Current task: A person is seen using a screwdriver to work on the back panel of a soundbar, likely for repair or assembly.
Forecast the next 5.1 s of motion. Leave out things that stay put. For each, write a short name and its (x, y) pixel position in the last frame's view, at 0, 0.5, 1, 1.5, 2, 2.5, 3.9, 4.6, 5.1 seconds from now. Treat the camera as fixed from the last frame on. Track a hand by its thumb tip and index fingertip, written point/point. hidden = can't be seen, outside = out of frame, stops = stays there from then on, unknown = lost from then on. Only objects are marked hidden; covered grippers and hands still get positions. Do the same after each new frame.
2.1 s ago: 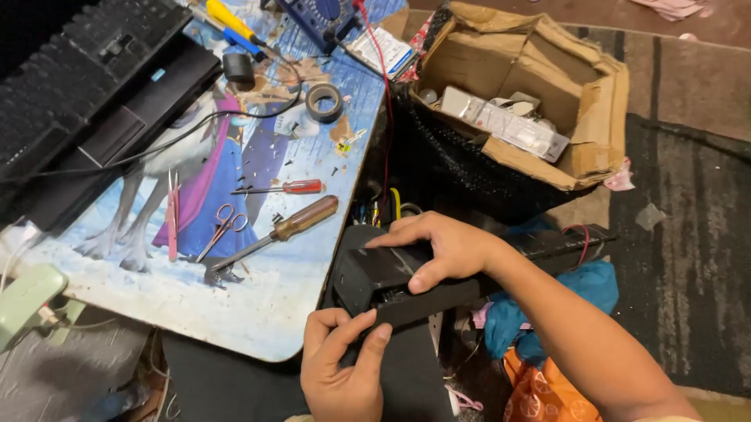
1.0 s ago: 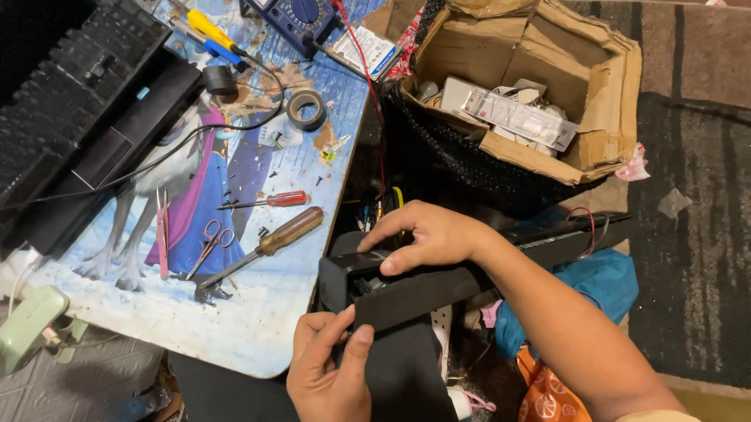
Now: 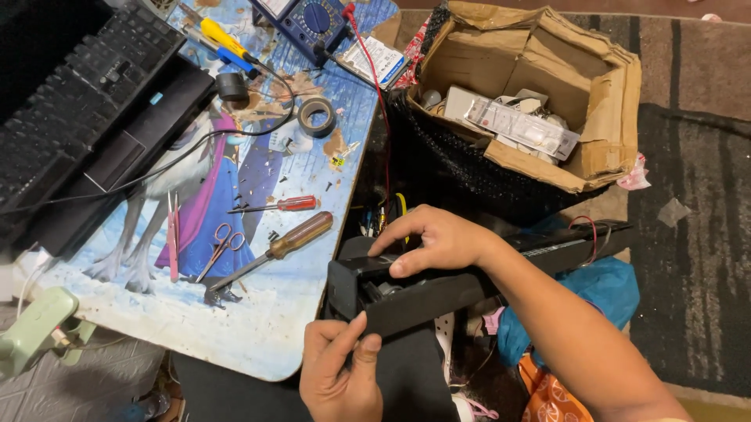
long black soundbar: (469, 281) (471, 283) (474, 280) (472, 283) (470, 285) (465, 281) (462, 283) (478, 295) (463, 303)
left hand: (375, 334)/(363, 310) (376, 335)/(364, 309) (375, 329)/(355, 296) (373, 323)/(365, 331) (375, 321)/(345, 353) (380, 324)/(336, 360) (376, 329)/(361, 307) (390, 342)/(320, 282) (409, 344)/(339, 274)
right hand: (392, 271)/(371, 254) (393, 267)/(372, 254) (394, 274)/(366, 258) (394, 280)/(367, 261) (393, 282)/(365, 270) (392, 280)/(364, 269) (390, 283)/(365, 272) (419, 332)/(378, 282) (430, 343)/(384, 289)

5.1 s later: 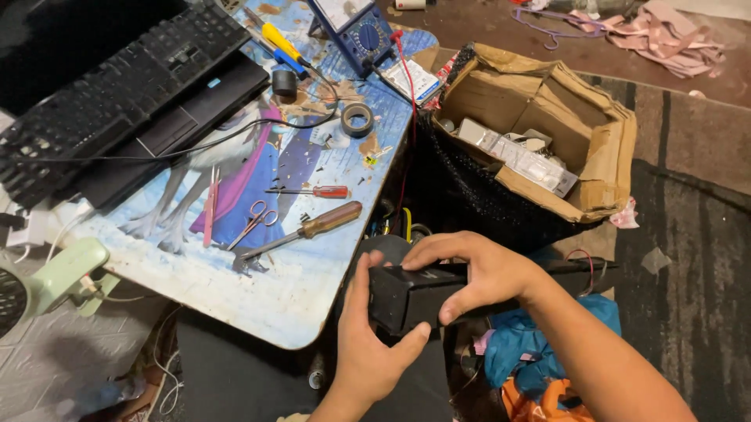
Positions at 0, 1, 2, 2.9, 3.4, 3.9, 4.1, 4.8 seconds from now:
long black soundbar: (475, 288) (457, 311) (592, 235) (636, 259) (637, 268) (640, 263) (619, 291) (463, 341)
left hand: (422, 321)/(365, 254) (426, 348)/(382, 266) (518, 231)/(561, 171) (609, 211)/(612, 176) (609, 198)/(621, 175) (602, 196)/(624, 170) (653, 365)/(617, 193) (426, 350)/(402, 313)
right hand: (445, 317)/(405, 270) (427, 356)/(395, 274) (563, 285)/(606, 181) (621, 263)/(646, 159) (631, 276)/(655, 173) (608, 294)/(668, 177) (621, 328)/(621, 206) outside/(682, 348)

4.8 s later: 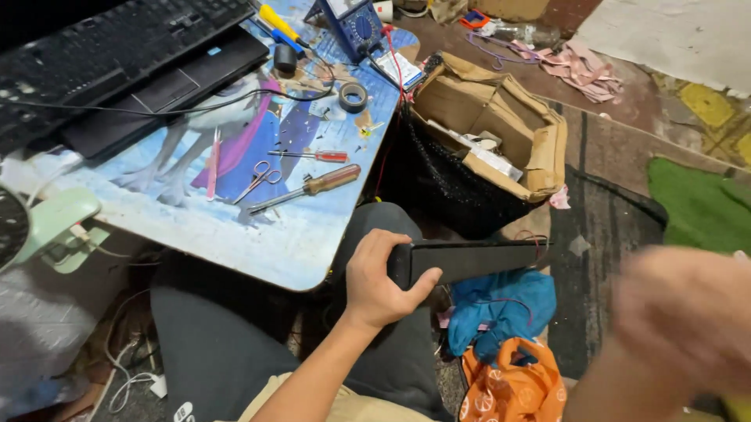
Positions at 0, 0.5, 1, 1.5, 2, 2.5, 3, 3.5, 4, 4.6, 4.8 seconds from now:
long black soundbar: (464, 259) (424, 261) (433, 270) (425, 277) (459, 273) (467, 273) (485, 266) (504, 253) (484, 280) (452, 322) (419, 340)
left hand: (435, 268)/(411, 244) (423, 295)/(397, 238) (438, 298)/(440, 251) (436, 301)/(424, 253) (436, 305)/(427, 244) (445, 304)/(420, 248) (449, 294)/(422, 236) (435, 200)/(423, 205) (422, 254)/(415, 259) (301, 319)/(286, 309) (215, 345)/(202, 337)
right hand: (670, 270)/(613, 269) (509, 202)/(475, 247) (521, 209)/(492, 259) (504, 213)/(495, 244) (432, 315)/(431, 237) (432, 311)/(435, 249) (428, 303)/(435, 243) (425, 259)/(439, 203) (470, 313)/(486, 232) (454, 346)/(462, 280) (423, 368)/(425, 294)

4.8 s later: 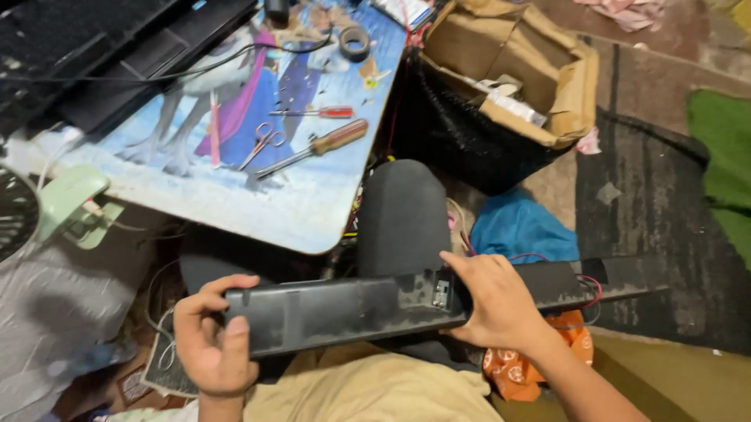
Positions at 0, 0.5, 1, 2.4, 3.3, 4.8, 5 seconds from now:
long black soundbar: (440, 301) (388, 297) (365, 303) (374, 318) (424, 298) (392, 284) (393, 288)
left hand: (235, 316)/(222, 309) (152, 334)/(147, 325) (142, 334)/(152, 322) (280, 360)/(278, 313) (290, 355)/(277, 287) (273, 308)/(273, 302) (275, 309)/(275, 302)
right hand: (445, 327)/(445, 255) (346, 353)/(353, 291) (318, 341)/(333, 309) (339, 355)/(341, 336) (447, 330)/(440, 263) (393, 323)/(404, 287) (392, 320)/(403, 289)

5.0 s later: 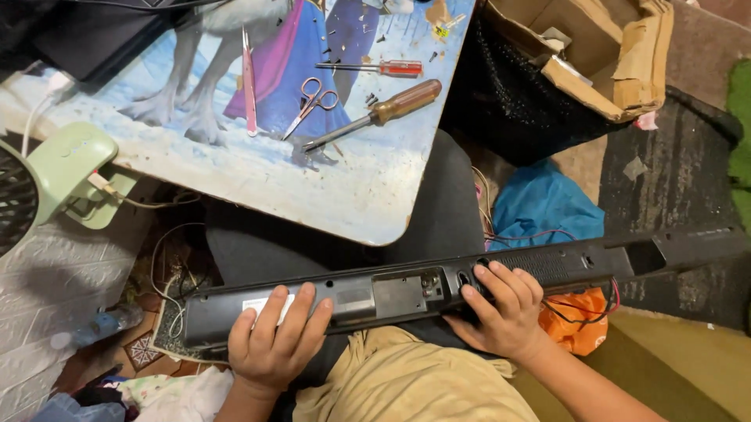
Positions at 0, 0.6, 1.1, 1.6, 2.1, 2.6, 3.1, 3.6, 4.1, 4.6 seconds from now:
long black soundbar: (458, 286) (454, 289) (456, 291) (456, 285) (457, 279) (461, 276) (459, 271) (453, 270) (448, 268) (417, 273)
left hand: (324, 306)/(327, 300) (323, 322)/(325, 313) (313, 320)/(320, 316) (313, 303)/(323, 302) (301, 314)/(329, 281) (315, 315)/(333, 277) (335, 324)/(329, 267) (334, 319)/(327, 270) (335, 321)/(325, 270) (302, 285)/(313, 261)
right hand: (445, 315)/(466, 286) (440, 322)/(465, 293) (453, 317)/(470, 300) (453, 313)/(473, 287) (451, 311)/(472, 257) (484, 161)/(483, 139) (448, 38)/(445, 37) (396, 36)/(392, 33) (384, 42)/(378, 43) (356, 243)/(348, 240)

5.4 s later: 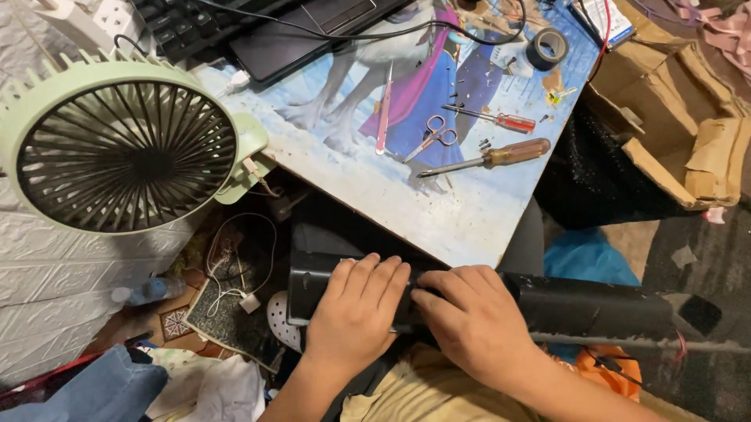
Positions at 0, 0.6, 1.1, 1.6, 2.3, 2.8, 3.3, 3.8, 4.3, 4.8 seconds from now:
long black soundbar: (510, 307) (526, 307) (526, 306) (523, 304) (510, 310) stops
small red-handled screwdriver: (496, 118) (496, 118) (499, 119) (549, 95) (446, 270) (442, 264) (437, 262) stops
left hand: (393, 316)/(404, 266) (395, 322)/(411, 272) (391, 326)/(406, 271) (398, 329)/(409, 271) (404, 322)/(408, 265) (402, 324)/(410, 266) (406, 312)/(411, 266) (405, 303)/(411, 265) (403, 308)/(411, 266) (401, 321)/(411, 266)
right hand: (423, 299)/(414, 291) (553, 159)/(543, 127) (512, 118)/(513, 116) (561, 99)/(559, 84) (452, 264)/(448, 255) (445, 256)/(440, 251) (434, 253)/(435, 245) stops

